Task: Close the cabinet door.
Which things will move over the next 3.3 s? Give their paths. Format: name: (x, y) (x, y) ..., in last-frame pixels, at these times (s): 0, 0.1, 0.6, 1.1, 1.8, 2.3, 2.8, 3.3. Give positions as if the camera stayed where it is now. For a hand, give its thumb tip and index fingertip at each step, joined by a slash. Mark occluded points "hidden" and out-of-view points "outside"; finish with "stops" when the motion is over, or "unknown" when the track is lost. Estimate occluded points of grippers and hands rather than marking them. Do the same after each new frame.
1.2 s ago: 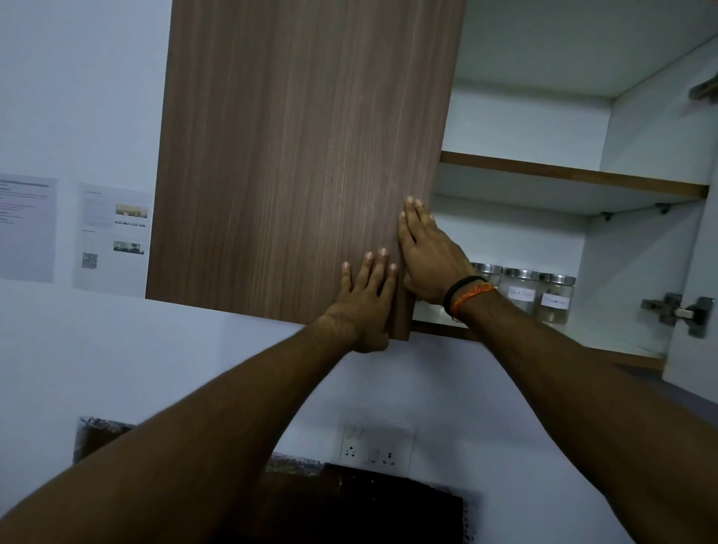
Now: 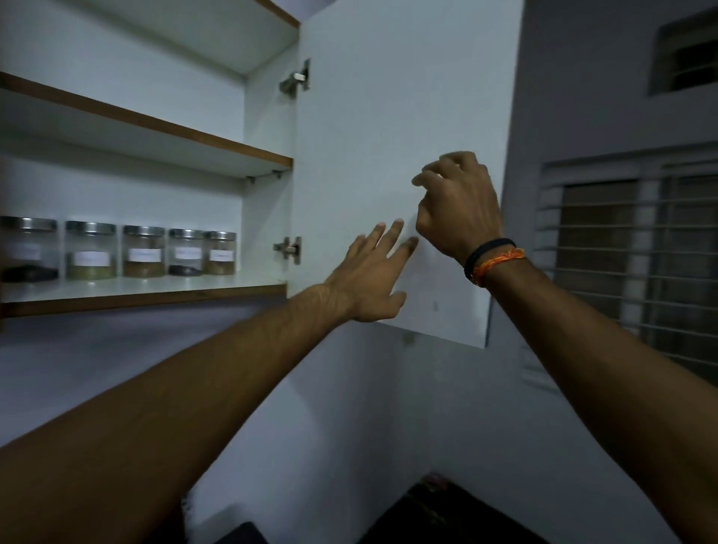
wooden cabinet door with white inner face: (398, 157) (397, 161) (395, 156) (375, 153) (261, 150) (200, 138) (196, 148) (197, 162)
left hand: (408, 290)/(412, 229) (441, 283)/(437, 223) (497, 299)/(471, 216) (451, 302)/(419, 201) (254, 290)/(212, 196) (101, 269)/(40, 181) (30, 288)/outside (44, 295)/(28, 214)
right hand: (433, 197)/(424, 182) (461, 196)/(450, 178) (504, 187)/(497, 160) (444, 144)/(454, 127) (230, 124)/(267, 91) (118, 184)/(118, 131) (68, 256)/(58, 191) (54, 296)/(62, 217)

